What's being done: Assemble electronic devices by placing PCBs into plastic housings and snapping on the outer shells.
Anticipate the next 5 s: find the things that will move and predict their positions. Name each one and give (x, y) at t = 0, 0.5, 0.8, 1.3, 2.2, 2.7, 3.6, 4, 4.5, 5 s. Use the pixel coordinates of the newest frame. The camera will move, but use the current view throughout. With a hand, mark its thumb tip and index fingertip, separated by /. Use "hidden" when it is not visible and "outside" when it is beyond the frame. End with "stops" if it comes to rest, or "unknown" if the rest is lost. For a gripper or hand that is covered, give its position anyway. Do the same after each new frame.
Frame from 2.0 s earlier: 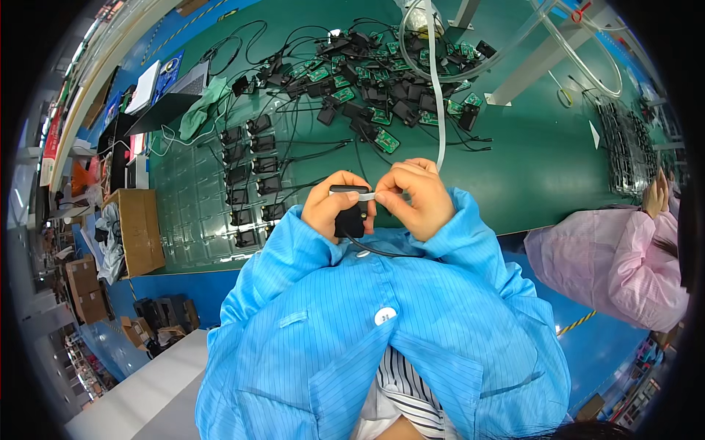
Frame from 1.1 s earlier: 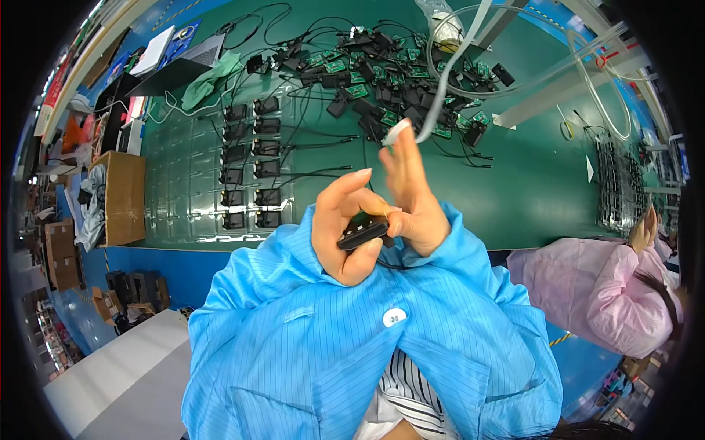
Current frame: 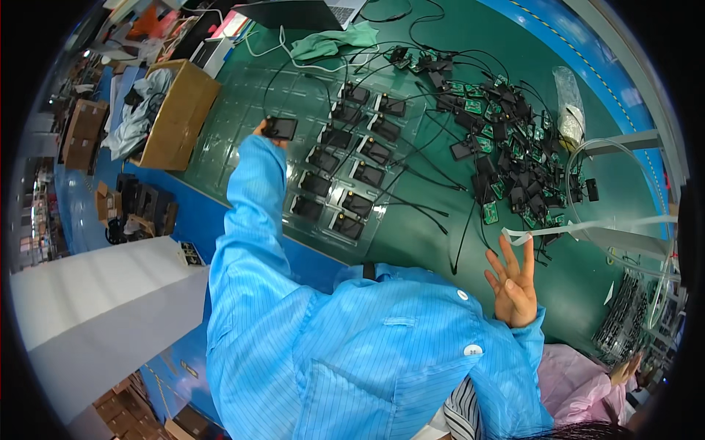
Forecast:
black device with cable: (280, 129) (318, 82) (324, 84) stops
black device with cable: (336, 137) (336, 137) (336, 137) (333, 138) (498, 246) (503, 254) (501, 305) (513, 291) (516, 283) (421, 209)
long white tape strip: (589, 225) (591, 224) (585, 223) (585, 220) (620, 211) (625, 217) (627, 232) (633, 231) (636, 231) (619, 221)
left hand: (261, 124)/(271, 117) (306, 84)/(302, 82) (313, 90)/(304, 84) (325, 134)/(323, 118) (464, 239)/(492, 196) (492, 260)/(494, 210) (470, 317)/(487, 298) (475, 291)/(504, 264) (487, 271)/(508, 252) (418, 208)/(421, 191)
right hand: (506, 283)/(527, 237) (501, 264)/(523, 225) (498, 259)/(520, 221) (497, 274)/(515, 226) (479, 249)/(507, 197) (479, 257)/(528, 216) (499, 305)/(552, 230) (512, 282)/(558, 233) (513, 276)/(563, 244) (514, 245)/(537, 212)

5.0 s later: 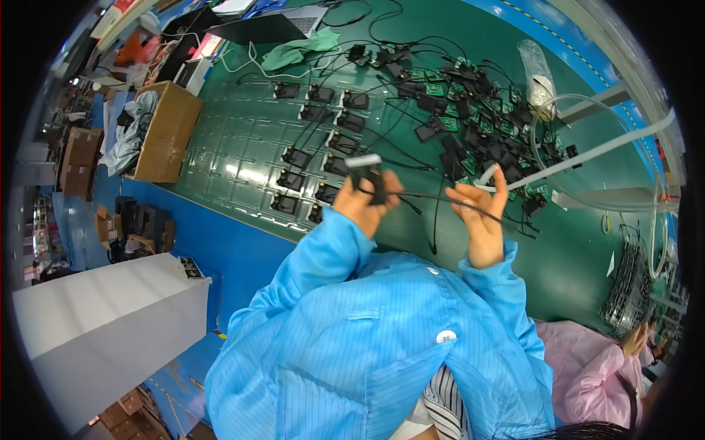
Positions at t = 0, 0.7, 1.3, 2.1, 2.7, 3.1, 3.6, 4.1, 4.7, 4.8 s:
black device with cable: (366, 178) (291, 128) (305, 136) stops
black device with circuit board and cable: (455, 170) (455, 170) (455, 170) (452, 177) (472, 187) (449, 189) (475, 252) (495, 229) (469, 238) (473, 248)
long white tape strip: (584, 157) (584, 171) (579, 169) (560, 178) (567, 166) (591, 166) (572, 157) (585, 162) (596, 121) (608, 138)
left hand: (370, 182)/(374, 168) (292, 126)/(287, 124) (262, 142)/(261, 140) (449, 184)/(447, 177) (481, 202)/(467, 186) (439, 208)/(438, 182) (482, 238)/(511, 237) (487, 219)/(513, 210) (465, 239)/(476, 216) (470, 250)/(479, 229)
right hand: (470, 201)/(494, 169) (484, 221)/(512, 190) (503, 227)/(528, 195) (527, 263)/(522, 245) (507, 227)/(534, 192) (507, 238)/(539, 207) (532, 247)/(533, 209) (505, 251)/(536, 216) (460, 268)/(492, 233) (469, 273)/(512, 255)

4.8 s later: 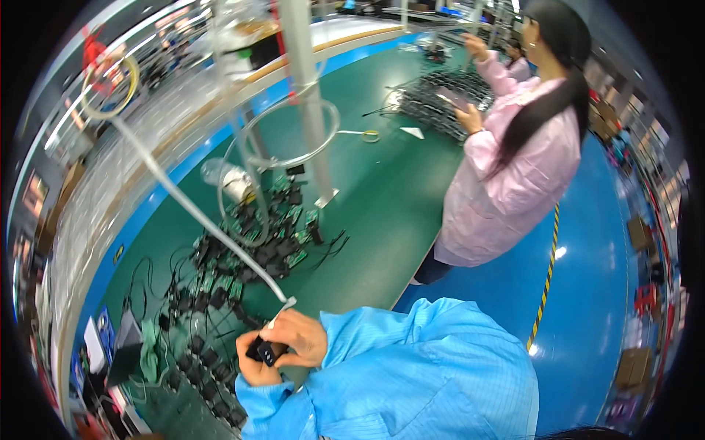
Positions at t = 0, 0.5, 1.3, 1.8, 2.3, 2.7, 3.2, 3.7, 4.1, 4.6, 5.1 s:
black device with circuit board and cable: (266, 351) (276, 359) (285, 360) (281, 362) (276, 348) (260, 346) (243, 340) (233, 349) (236, 347) (254, 350) (224, 387)
long white tape strip: (198, 214) (202, 214) (197, 212) (201, 218) (196, 214) (191, 205) (204, 211) (210, 234) (200, 214) (195, 182) (187, 201)
left hand: (276, 347)/(263, 336) (252, 349)/(245, 341) (245, 347)/(255, 339) (244, 347)/(248, 338) (252, 338)/(252, 325) (269, 339)/(255, 328) (273, 329)/(254, 317) (271, 332)/(250, 317) (268, 337)/(250, 315) (276, 330)/(264, 314) (241, 366)/(234, 356)
right hand: (275, 365)/(265, 332) (288, 372)/(255, 355) (291, 368)/(250, 341) (288, 372)/(248, 343) (284, 362)/(250, 325) (284, 360)/(255, 332) (277, 348)/(259, 329) (274, 344)/(259, 328) (275, 326)/(263, 280) (276, 320)/(266, 274) (279, 344)/(270, 342)

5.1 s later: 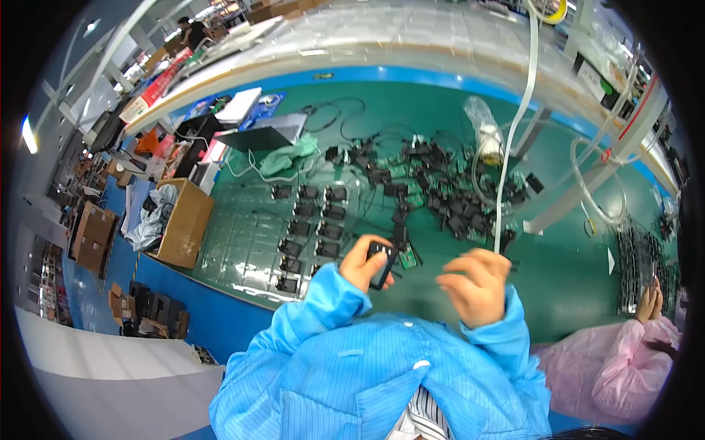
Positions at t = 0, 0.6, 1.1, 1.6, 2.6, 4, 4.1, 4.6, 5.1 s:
black device with circuit board and cable: (380, 264) (442, 270) (451, 266) (444, 263) (461, 275) (415, 279) (421, 271) (458, 308) (344, 262)
long white tape strip: (517, 126) (497, 178) (492, 174) (494, 183) (496, 188) (490, 192) (499, 190) (493, 203) (499, 169)
left hand: (383, 257)/(386, 244) (414, 262)/(418, 247) (420, 257)/(421, 240) (423, 252)/(421, 245) (429, 272)/(438, 266) (403, 274)/(419, 269) (395, 273)/(415, 264) (449, 325)/(464, 280) (347, 257)/(356, 243)
right hand: (446, 285)/(447, 278) (431, 267)/(436, 235) (435, 261)/(447, 233) (439, 267)/(445, 263) (431, 277)/(430, 266) (480, 274)/(482, 268) (484, 273)/(491, 252) (459, 315)/(459, 235) (449, 284)/(467, 237)

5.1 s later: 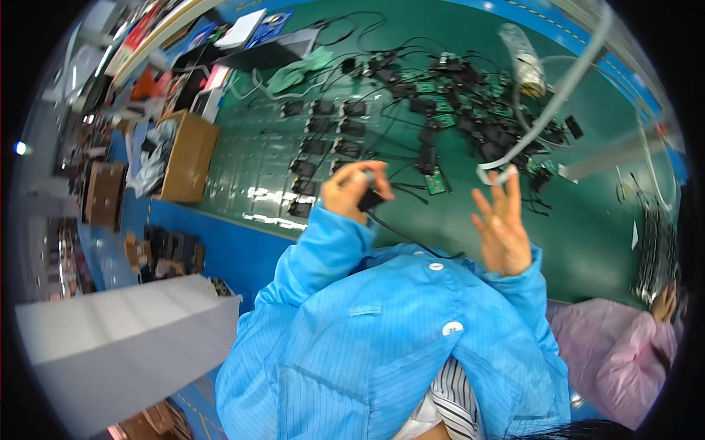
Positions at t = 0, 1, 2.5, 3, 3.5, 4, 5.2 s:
black device with circuit board and cable: (370, 191) (280, 119) (289, 124) stops
black device with circuit board and cable: (430, 170) (430, 170) (455, 177) (481, 206) (470, 198) (451, 199) (457, 186)
long white tape strip: (556, 101) (554, 127) (543, 106) (566, 109) (563, 106) (562, 99) (570, 98)
left hand: (369, 181)/(380, 165) (279, 119)/(280, 122) (472, 191)/(470, 163) (471, 199)/(470, 165) (471, 205)/(477, 174) (463, 186)/(463, 170) (478, 196)/(486, 164)
right hand: (489, 225)/(510, 171) (474, 191)/(502, 160) (463, 222)/(497, 164) (473, 212)/(543, 184) (476, 225)/(541, 187) (460, 242)/(498, 228) (472, 217)/(518, 194)

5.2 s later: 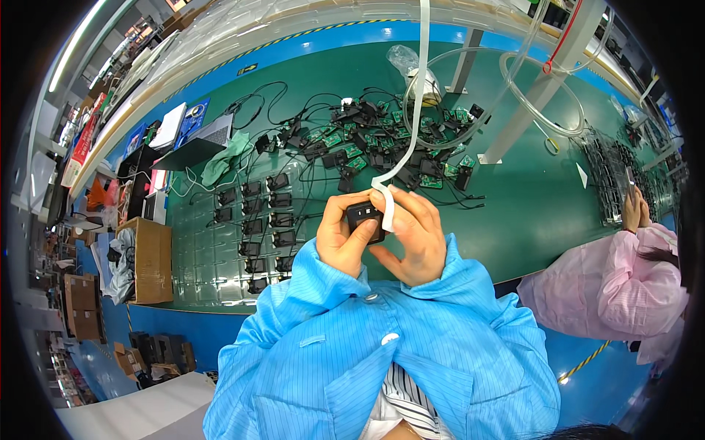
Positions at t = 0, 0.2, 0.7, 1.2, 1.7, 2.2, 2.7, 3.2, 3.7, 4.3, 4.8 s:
black device with circuit board and cable: (366, 221) (361, 226) (367, 238) (368, 238) (365, 236) (364, 240) (382, 256) (377, 247) (372, 251) (359, 257) (374, 270)
long white tape strip: (419, 101) (420, 109) (412, 120) (415, 120) (415, 115) (426, 124) (421, 126) (436, 134) (429, 133) (429, 128) (409, 123)
left hand: (372, 225)/(368, 196) (369, 227)/(367, 198) (371, 238)/(373, 210) (373, 238)/(374, 212) (376, 232)/(373, 213) (368, 223)/(372, 217) (374, 238)/(393, 243) (362, 222)/(389, 228) (363, 226)/(383, 232) (362, 245)/(376, 242) (388, 279)/(366, 210)
right hand: (377, 243)/(391, 210) (426, 210)/(448, 172) (394, 234)/(384, 203) (389, 232)/(390, 179) (384, 227)/(390, 190) (393, 231)/(393, 219) (387, 244)/(378, 233) (405, 237)/(404, 229) (401, 235)/(404, 233) (420, 222)/(423, 218) (393, 271)/(402, 176)

